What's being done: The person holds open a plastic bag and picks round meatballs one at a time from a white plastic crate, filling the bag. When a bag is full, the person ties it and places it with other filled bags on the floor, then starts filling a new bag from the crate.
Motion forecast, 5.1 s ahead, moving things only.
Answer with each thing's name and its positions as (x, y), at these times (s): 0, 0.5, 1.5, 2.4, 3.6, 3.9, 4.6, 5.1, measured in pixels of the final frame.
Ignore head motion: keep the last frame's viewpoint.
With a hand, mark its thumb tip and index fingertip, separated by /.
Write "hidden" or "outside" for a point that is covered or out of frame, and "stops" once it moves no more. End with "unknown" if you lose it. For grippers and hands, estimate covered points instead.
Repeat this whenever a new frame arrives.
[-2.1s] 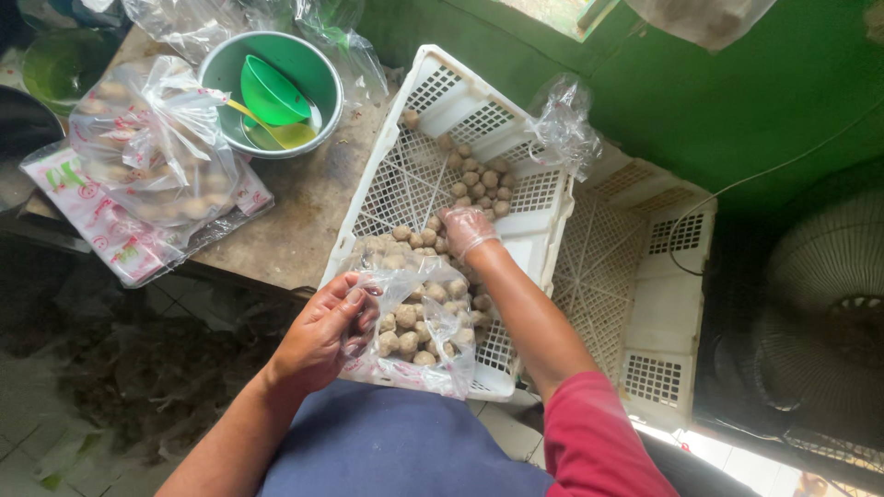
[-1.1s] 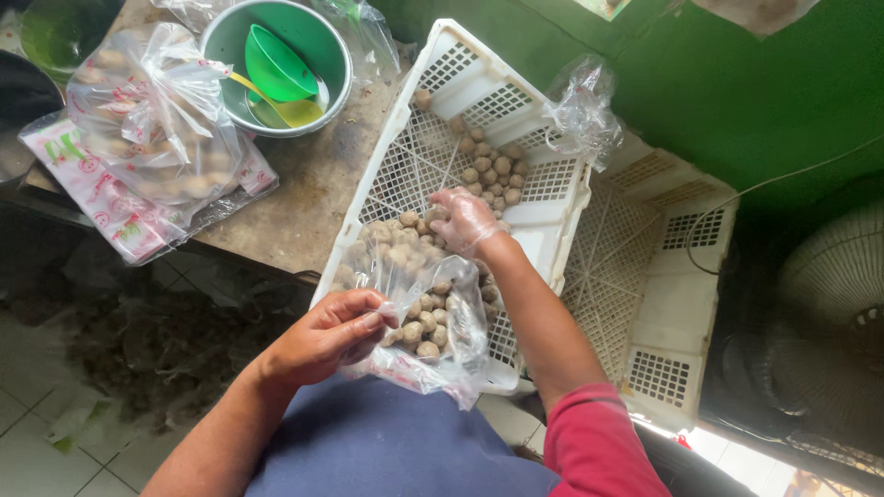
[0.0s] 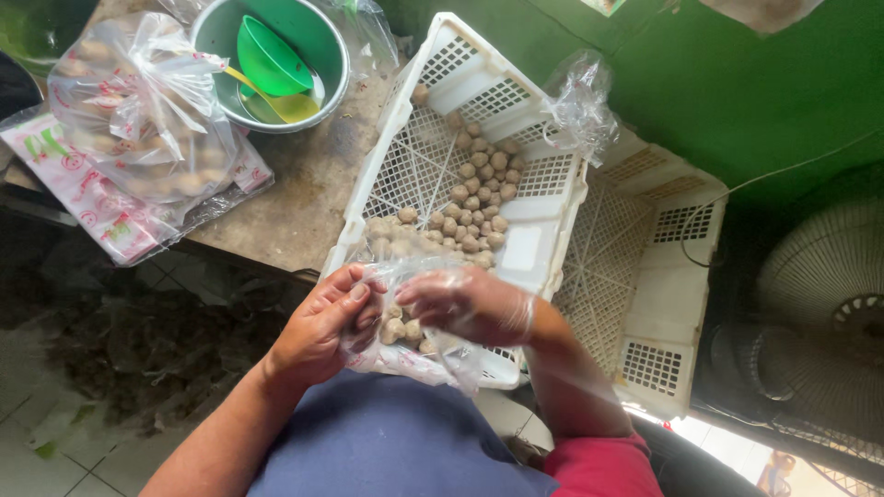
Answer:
clear plastic bag of meatballs: (409, 320) (413, 316) (416, 320) (418, 308) (428, 321) (425, 317) (436, 313) (438, 312)
left hand: (363, 289)/(378, 292) (376, 314)/(392, 321) (364, 280)/(380, 282) (356, 280)/(372, 281) (340, 300)/(358, 300) (340, 297)/(357, 296) (364, 275)/(376, 272) (373, 272)/(385, 272)
right hand: (423, 321)/(404, 304) (400, 209)/(402, 200) (423, 307)/(413, 298) (500, 214)/(491, 200) (471, 238)/(474, 229) (464, 244)/(465, 234) (487, 212)/(487, 208) (492, 209)/(493, 204)

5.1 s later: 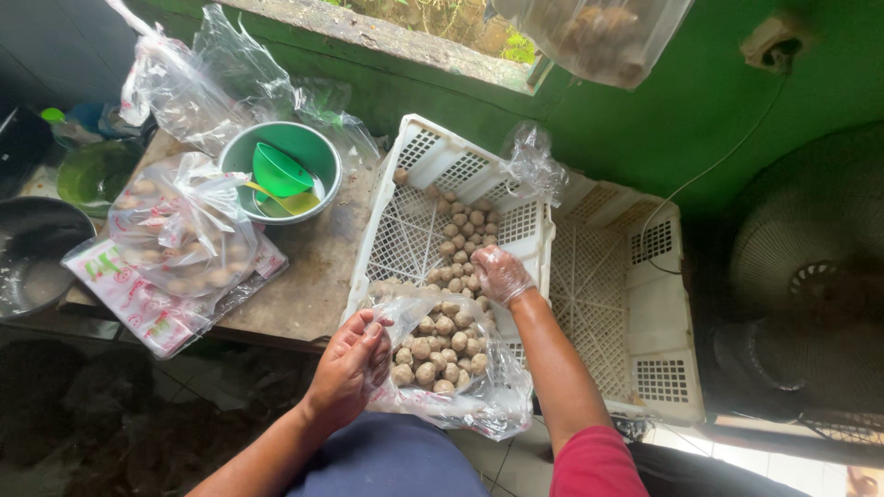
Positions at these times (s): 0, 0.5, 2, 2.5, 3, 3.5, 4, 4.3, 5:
clear plastic bag of meatballs: (441, 353) (441, 357) (426, 361) (432, 356) (431, 357) (431, 357) (424, 358) stops
left hand: (379, 328)/(389, 326) (374, 341)/(386, 339) (368, 343)/(382, 338) (367, 340)/(380, 335) (370, 344)/(384, 338) (367, 343)/(381, 338) (373, 343)/(387, 337) (360, 337)/(374, 333) (359, 344)/(372, 338)
right hand: (477, 263)/(476, 259) (480, 294)/(472, 289) (454, 384)/(434, 359) (445, 246)/(439, 239) (466, 353)/(452, 340) (449, 251)/(449, 246) (440, 381)/(420, 361) (449, 234)/(449, 224) (467, 365)/(439, 341)

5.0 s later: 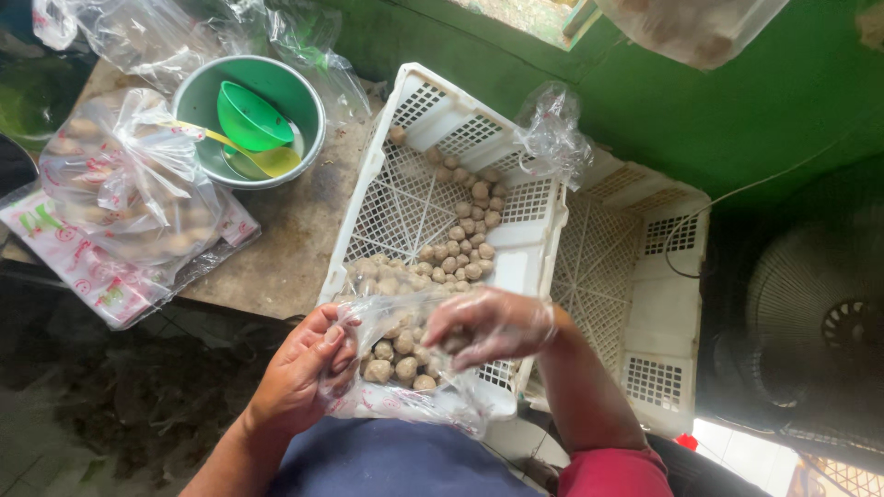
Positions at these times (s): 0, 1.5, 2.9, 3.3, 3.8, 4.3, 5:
right hand: (453, 369)/(424, 341) (443, 225)/(440, 215) (466, 217)/(463, 207) (476, 196)/(476, 182) (468, 194)/(469, 167) (465, 204)/(462, 193) (434, 225)/(435, 207)

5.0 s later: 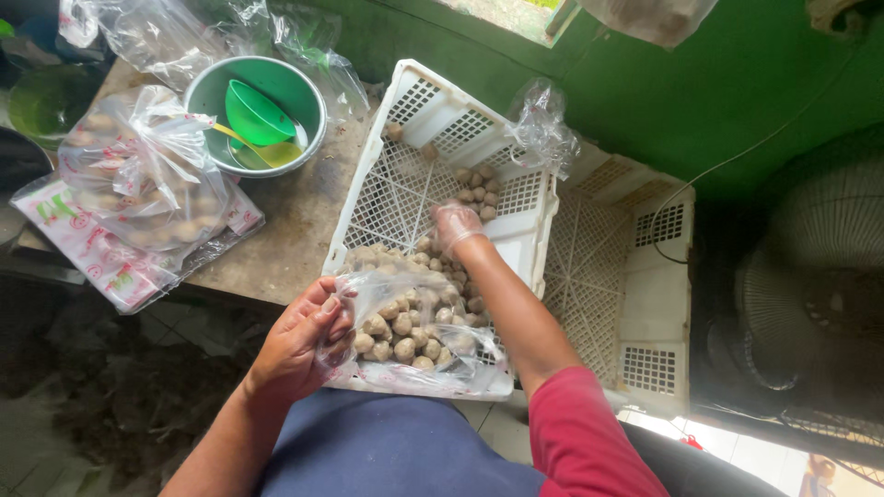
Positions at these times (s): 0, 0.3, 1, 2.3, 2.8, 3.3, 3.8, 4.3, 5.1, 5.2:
clear plastic bag of meatballs: (412, 331) (409, 329) (406, 334) (412, 334) (389, 334) (426, 343) (415, 327) (402, 332) stops
left hand: (331, 301)/(347, 294) (332, 304)/(350, 298) (332, 313)/(350, 307) (344, 304)/(362, 298) (353, 299)/(368, 294) (374, 321)/(387, 315) (342, 318)/(358, 310) (322, 322)/(342, 310) (343, 313)/(358, 300) (348, 312)/(361, 300)
right hand: (431, 223)/(431, 205) (448, 208)/(446, 201) (393, 238)/(396, 224) (435, 214)/(437, 208) (395, 329)/(393, 296) (462, 377)/(470, 364) (480, 272)/(472, 262) (463, 276)/(450, 270) (439, 258)/(454, 258) (442, 253)/(457, 253)

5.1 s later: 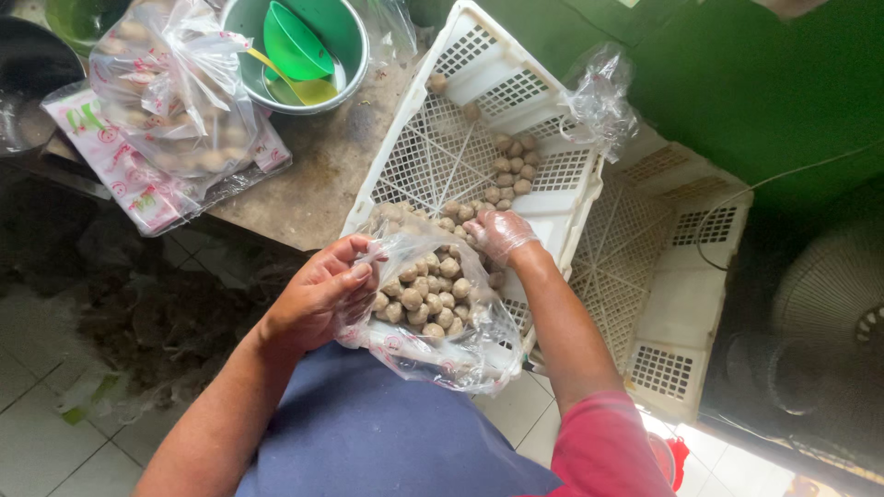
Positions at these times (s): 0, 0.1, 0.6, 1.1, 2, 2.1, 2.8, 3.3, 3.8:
clear plastic bag of meatballs: (427, 300) (427, 301) (434, 300) (422, 312) (435, 290) (436, 289) (438, 289) (430, 292) (487, 235)
left hand: (366, 269)/(383, 258) (371, 269)/(386, 258) (379, 264)/(393, 255) (378, 270)/(389, 268) (382, 282)/(396, 257) (375, 278)/(391, 253) (383, 271)/(398, 217) (432, 212)/(447, 199) (495, 373)/(528, 371)
right hand: (467, 226)/(482, 228) (471, 221)/(486, 223) (493, 209)/(491, 206) (398, 300)/(397, 275) (522, 329)/(521, 298) (538, 320)/(529, 292) (540, 328)/(541, 300) (510, 326)/(504, 285) (629, 118)/(630, 109)

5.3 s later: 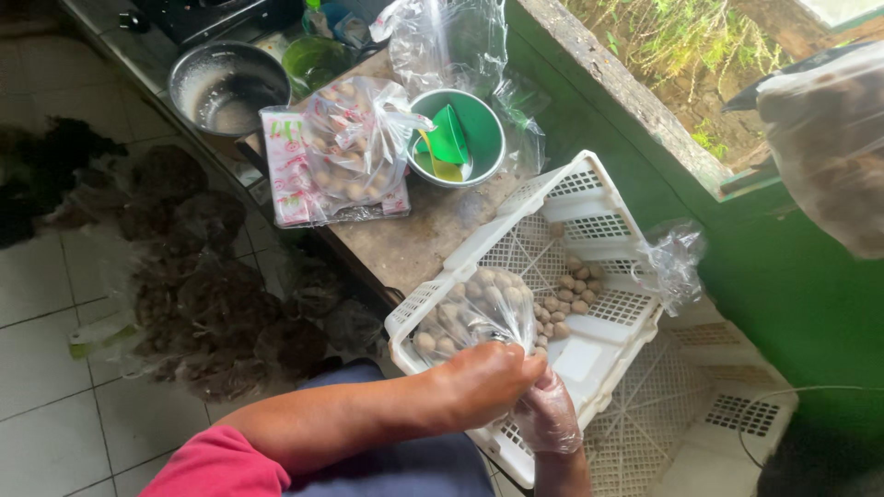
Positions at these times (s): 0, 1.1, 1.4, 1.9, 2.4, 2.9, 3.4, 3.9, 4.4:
clear plastic bag of meatballs: (472, 315) (489, 342) (481, 334) (483, 335) (488, 341) (490, 335) (482, 331) (476, 328) (476, 326)
left hand: (517, 384)/(530, 368) (469, 317)/(468, 321) (474, 340)/(477, 335) (476, 330)/(476, 326) (465, 295)/(467, 300) (509, 398)/(543, 330) (497, 301)/(492, 314) (484, 362)/(532, 325) (503, 350)/(509, 332)
right hand: (525, 383)/(518, 366) (530, 376)/(532, 372) (494, 354)/(514, 324) (494, 346)/(504, 326) (533, 380)/(534, 370) (502, 365)/(497, 348) (487, 347)/(479, 340) (488, 359)/(481, 349) (517, 376)/(514, 364)

